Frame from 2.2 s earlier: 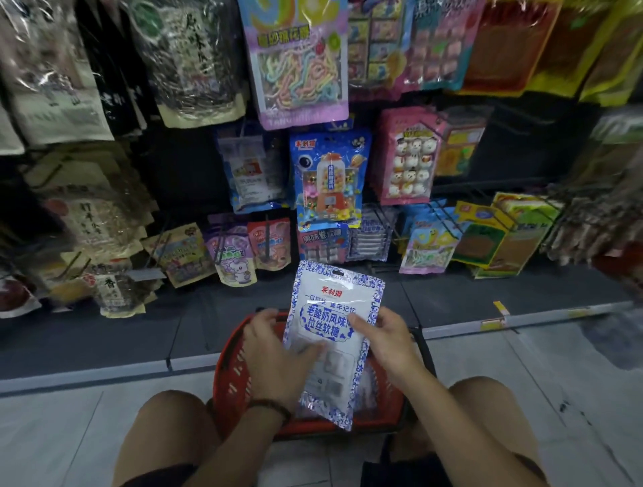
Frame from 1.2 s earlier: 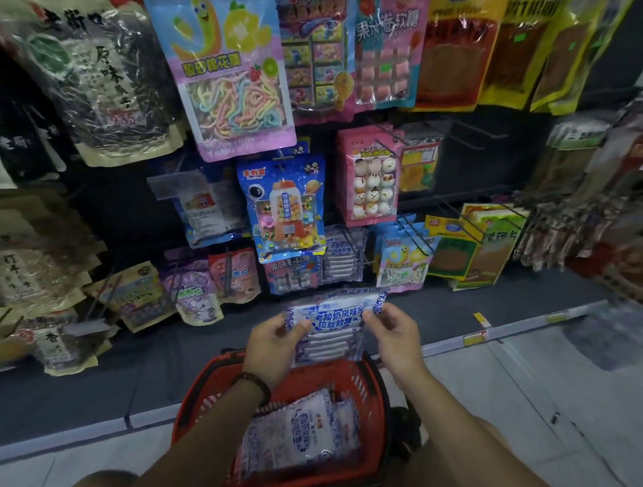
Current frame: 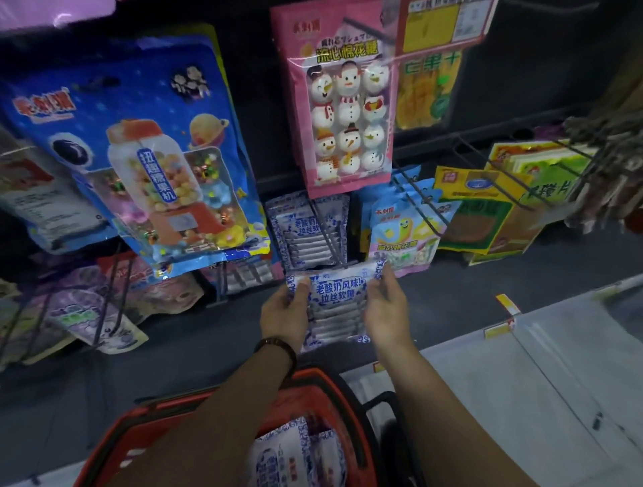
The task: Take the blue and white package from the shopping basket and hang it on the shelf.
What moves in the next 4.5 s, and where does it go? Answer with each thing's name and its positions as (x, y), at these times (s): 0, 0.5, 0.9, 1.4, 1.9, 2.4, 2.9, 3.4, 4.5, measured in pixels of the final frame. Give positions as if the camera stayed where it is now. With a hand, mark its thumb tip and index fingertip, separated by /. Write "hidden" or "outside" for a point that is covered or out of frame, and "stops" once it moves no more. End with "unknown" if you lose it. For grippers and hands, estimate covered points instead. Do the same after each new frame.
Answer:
blue and white candy package: (336, 303) (335, 299) (335, 293) (326, 288) (329, 261) stops
blue and white candy package: (280, 458) (280, 458) (280, 458) (280, 458) (280, 458) (280, 458) (280, 458) (272, 482) (260, 432)
left hand: (307, 279)/(308, 295) (305, 283)/(316, 301) (305, 274)/(314, 285) (296, 269)/(302, 277) (296, 243)/(300, 255) (292, 259)/(289, 275) outside outside outside
right hand: (368, 276)/(381, 254) (365, 267)/(376, 261) (355, 271)/(375, 256) (340, 272)/(354, 249) (325, 291)/(334, 281) (314, 309)/(323, 300) (271, 444)/(278, 443) outside outside

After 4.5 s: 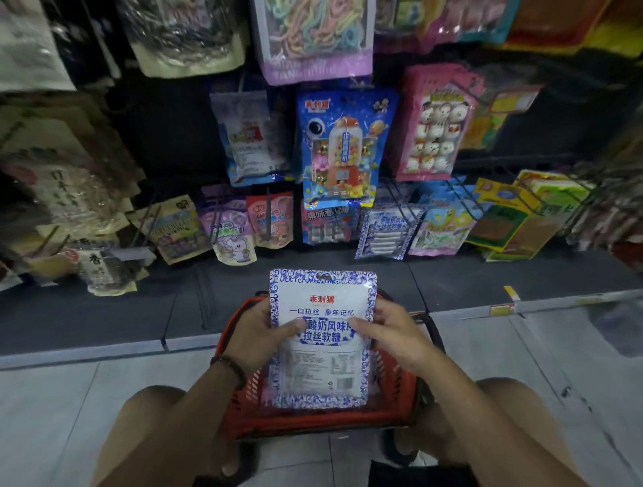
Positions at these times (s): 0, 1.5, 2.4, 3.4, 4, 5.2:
blue and white candy package: (321, 339) (378, 263) (396, 259) (390, 237) (391, 224) (391, 224)
blue and white candy package: (365, 373) (365, 373) (365, 373) (365, 373) (365, 373) (325, 387)
left hand: (302, 324)/(301, 302) (375, 256)/(379, 251) (391, 221)/(368, 234) (379, 206)/(358, 222) (368, 269)/(367, 271) (302, 339)/(299, 335)
right hand: (349, 322)/(347, 306) (426, 254)/(431, 257) (434, 218)/(434, 232) (398, 239)/(398, 241) (378, 273)/(374, 276) (343, 370)/(347, 362)

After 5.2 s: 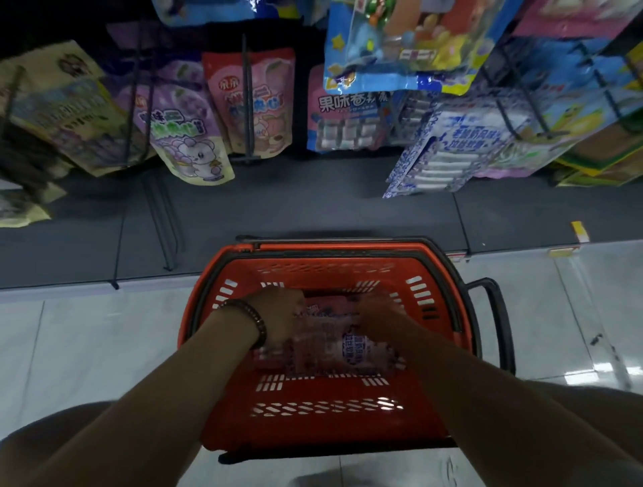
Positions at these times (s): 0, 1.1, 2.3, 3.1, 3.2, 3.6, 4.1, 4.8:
blue and white candy package: (332, 341) (404, 303) (469, 221) (465, 187) (464, 182) (458, 170) (449, 157) (451, 154)
left hand: (310, 318)/(304, 305) (431, 365)/(400, 319) (511, 238)/(524, 246) (493, 166)/(482, 183) (490, 155)/(485, 171) (484, 132)/(464, 155) (458, 122)/(447, 138) (440, 156)/(431, 159)
right hand: (358, 329)/(361, 317) (496, 346)/(472, 319) (582, 231)/(578, 244) (534, 165)/(551, 151) (534, 160)/(561, 140) (512, 159)/(543, 131) (491, 171)/(509, 145) (467, 192)/(469, 177)

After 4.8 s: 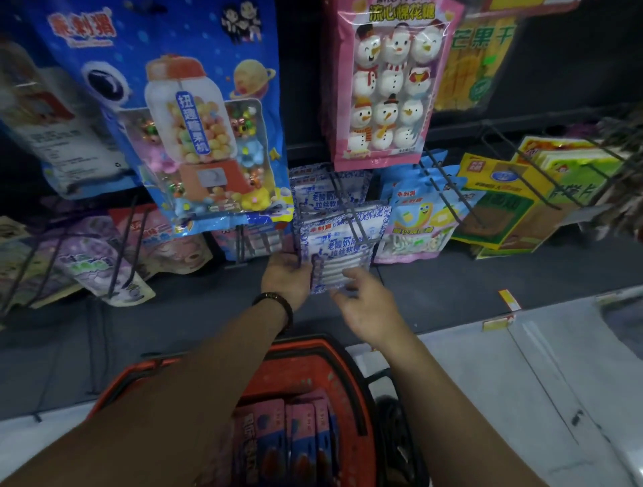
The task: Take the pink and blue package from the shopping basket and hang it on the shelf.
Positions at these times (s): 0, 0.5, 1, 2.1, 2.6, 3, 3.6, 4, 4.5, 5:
pink and blue candy package: (253, 443) (253, 443) (254, 447) (240, 422) (241, 411) (221, 409) (253, 336) (262, 291) (264, 285) (261, 263)
left hand: (310, 259)/(302, 262) (183, 456)/(182, 459) (186, 443)/(191, 435) (151, 476)/(161, 450) outside outside (156, 377)/(154, 393) (203, 305)/(209, 308) (211, 270)/(218, 266) (212, 242)/(215, 242)
right hand: (331, 289)/(341, 272) (258, 438)/(265, 440) (267, 460)/(280, 454) (213, 453)/(207, 456) outside outside (277, 348)/(272, 354) (270, 282)/(273, 290) (271, 250)/(284, 268) (269, 257)/(281, 237)

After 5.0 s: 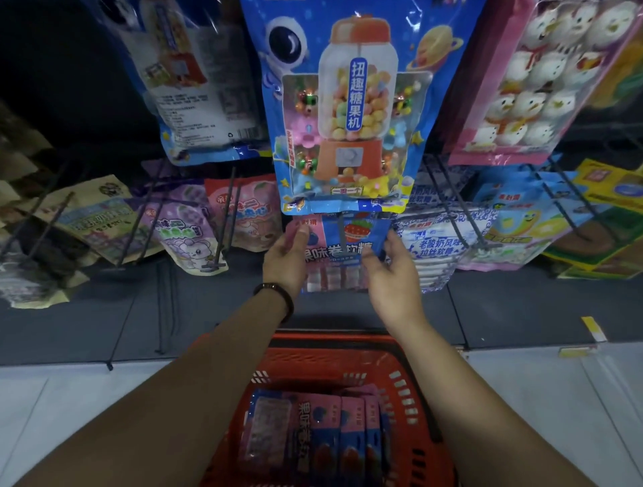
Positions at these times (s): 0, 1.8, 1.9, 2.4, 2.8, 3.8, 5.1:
pink and blue candy package: (337, 253) (333, 239) stops
pink and blue candy package: (291, 435) (290, 431) (293, 429) (293, 416) (291, 407) (324, 374) (341, 281)
left hand: (304, 225)/(302, 226) (276, 411)/(271, 410) (273, 411)/(267, 407) (258, 429)/(261, 386) (249, 437)/(259, 417) (296, 432)/(301, 412) (306, 257)/(311, 256)

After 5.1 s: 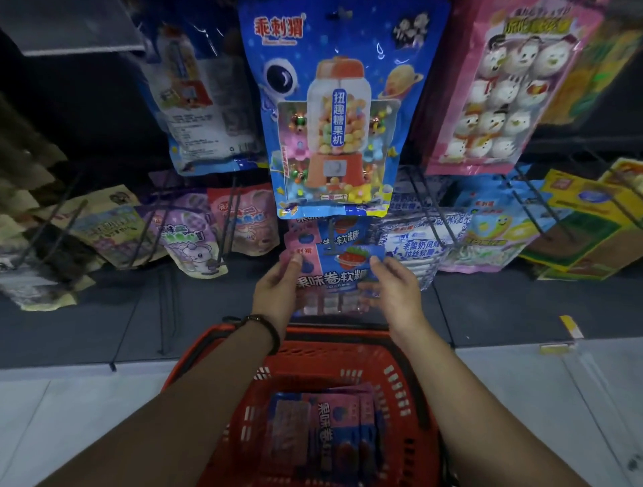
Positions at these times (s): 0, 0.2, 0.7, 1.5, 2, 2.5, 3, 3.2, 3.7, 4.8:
pink and blue candy package: (333, 281) (330, 274) (328, 257) (329, 252) stops
pink and blue candy package: (314, 435) (314, 435) (314, 435) (314, 435) (290, 426) (296, 415) (289, 399) (290, 395) (318, 343) (336, 297)
left hand: (300, 257)/(304, 257) (298, 252)/(305, 255) (301, 235)/(307, 243) (275, 405)/(276, 407) (273, 414)/(272, 409) (268, 413)/(270, 396) (260, 383)/(268, 366) (259, 377)/(264, 366) (346, 434)/(316, 358) (304, 291)/(304, 292)
right hand: (370, 259)/(369, 267) (363, 261)/(366, 251) (333, 275)/(359, 244) (339, 409)/(339, 411) unknown

